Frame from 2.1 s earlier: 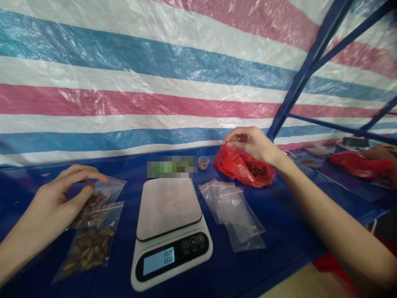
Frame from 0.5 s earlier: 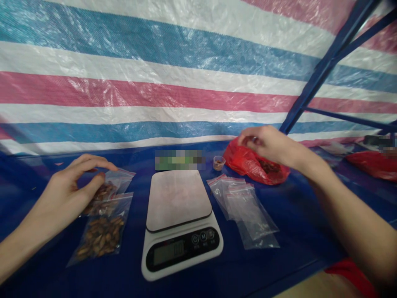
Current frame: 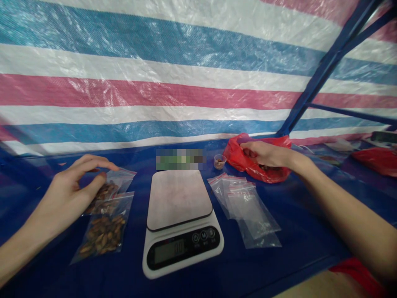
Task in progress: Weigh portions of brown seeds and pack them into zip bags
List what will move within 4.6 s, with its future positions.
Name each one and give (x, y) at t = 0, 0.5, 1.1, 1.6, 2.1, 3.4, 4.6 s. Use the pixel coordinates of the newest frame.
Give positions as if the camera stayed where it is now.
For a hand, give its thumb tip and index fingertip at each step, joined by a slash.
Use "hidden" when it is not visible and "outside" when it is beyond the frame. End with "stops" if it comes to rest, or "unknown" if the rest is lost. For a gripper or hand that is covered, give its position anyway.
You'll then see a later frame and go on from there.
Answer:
right hand: (259, 161)/(242, 158) (257, 148)/(253, 150) (215, 158)/(215, 158) (230, 146)/(224, 148) (257, 161)/(255, 158) (223, 152)/(220, 153) (227, 153)/(227, 156)

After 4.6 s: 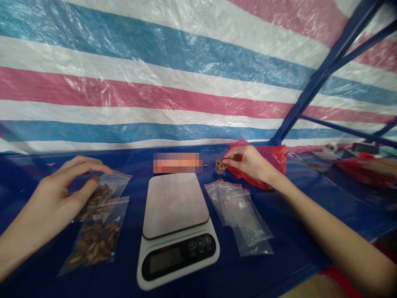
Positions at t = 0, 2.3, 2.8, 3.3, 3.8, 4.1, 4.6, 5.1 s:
left hand: (99, 178)/(107, 174) (100, 176)/(108, 174) (101, 176)/(108, 174) (98, 176)/(108, 174) (96, 174)/(107, 171) (90, 173)/(102, 169) (87, 171)/(99, 168) (96, 173)/(103, 173)
right hand: (223, 160)/(223, 162) (257, 163)/(252, 164) (236, 160)/(223, 166) (229, 166)/(229, 167) (227, 176)/(229, 175) (220, 209)/(226, 208) (215, 247)/(236, 256) (214, 244)/(221, 253)

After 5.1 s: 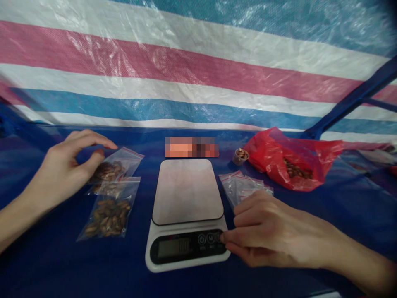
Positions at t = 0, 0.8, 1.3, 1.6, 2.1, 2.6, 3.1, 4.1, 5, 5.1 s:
small clear plastic cup: (240, 156) (240, 157) (201, 173) (195, 180) (195, 180) (195, 180) (195, 180) (187, 170) (153, 150) (148, 147)
clear zip bag with red seal: (269, 224) (269, 224) (269, 224) (269, 224) (273, 224) (237, 188) (187, 120) (154, 163) (139, 154) (133, 154)
left hand: (107, 150)/(115, 151) (106, 151)/(116, 151) (100, 149)/(115, 149) (100, 149)/(115, 149) (116, 150)/(132, 151) (233, 177)/(255, 134) (188, 127)/(195, 124) (162, 161)/(160, 164) (160, 167)/(165, 156) (161, 164)/(163, 153)
right hand: (228, 245)/(233, 254) (237, 160)/(239, 132) (199, 179)/(189, 135) (223, 182)/(220, 152) (258, 207)/(258, 201) (239, 148)/(245, 148) (194, 143)/(172, 142) (182, 184)/(182, 168) (153, 158)/(130, 156) (147, 155)/(121, 153)

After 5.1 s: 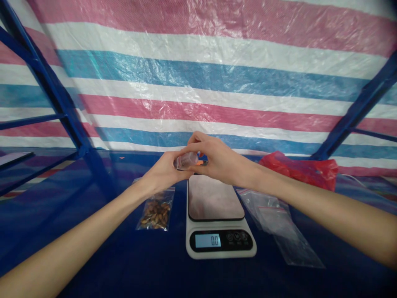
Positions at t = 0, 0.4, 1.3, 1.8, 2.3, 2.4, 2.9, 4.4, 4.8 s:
small clear plastic cup: (191, 160) (240, 151) (238, 177) hidden hidden hidden hidden (260, 151) (260, 151)
clear zip bag with red seal: (180, 165) (174, 172) (178, 168) (183, 164) (230, 118) (233, 96) (228, 96) (230, 107) (229, 98)
left hand: (197, 171)/(198, 165) (191, 153)/(195, 156) (183, 152)/(183, 154) (187, 156)/(177, 167) (231, 123)/(218, 135) (230, 103)/(222, 117) (217, 97)/(214, 112) (219, 113)/(216, 118) (226, 106)/(218, 116)
right hand: (191, 164)/(179, 161) (238, 149)/(234, 149) (242, 177)/(238, 175) (248, 172)/(242, 169) (222, 131)/(219, 142) (225, 108)/(223, 122) (228, 103)/(228, 115) (221, 114)/(221, 116) (221, 115)/(225, 116)

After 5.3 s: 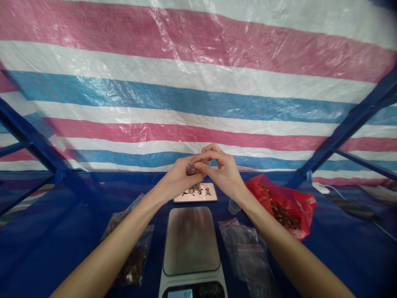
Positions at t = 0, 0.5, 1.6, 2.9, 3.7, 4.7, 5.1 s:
clear zip bag with red seal: (194, 171) (198, 172) (199, 164) (200, 170) (200, 176) (200, 172) (192, 168)
left hand: (209, 176)/(207, 172) (211, 166)/(209, 171) (196, 149)/(198, 164) (201, 154)/(202, 159) (202, 156)/(200, 164) (204, 158)/(198, 159) (194, 150)/(187, 155)
right hand: (195, 164)/(194, 163) (202, 156)/(206, 160) (207, 150)/(202, 156) (202, 154)/(204, 161) (201, 157)/(206, 168) (199, 155)/(202, 160) (212, 147)/(207, 157)

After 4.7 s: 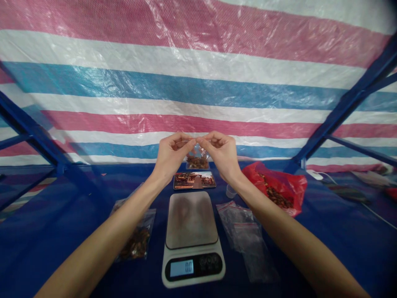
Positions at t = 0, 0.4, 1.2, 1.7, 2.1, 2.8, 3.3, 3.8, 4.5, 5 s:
clear zip bag with red seal: (197, 155) (190, 152) (139, 205) (136, 205) (136, 208) (139, 216) stops
left hand: (200, 140)/(196, 143) (190, 132)/(185, 139) (149, 185)/(142, 196) (141, 191)/(146, 185) (141, 187)/(148, 186) (145, 186)/(148, 195) (142, 172)/(146, 180) (143, 179)/(145, 186) (135, 179)/(138, 185) (130, 176)/(133, 183)
right hand: (196, 138)/(199, 144) (208, 130)/(204, 141) (267, 184)/(264, 188) (262, 181)/(248, 175) (259, 181)/(251, 175) (260, 182)/(248, 175) (254, 183)/(246, 180) unknown

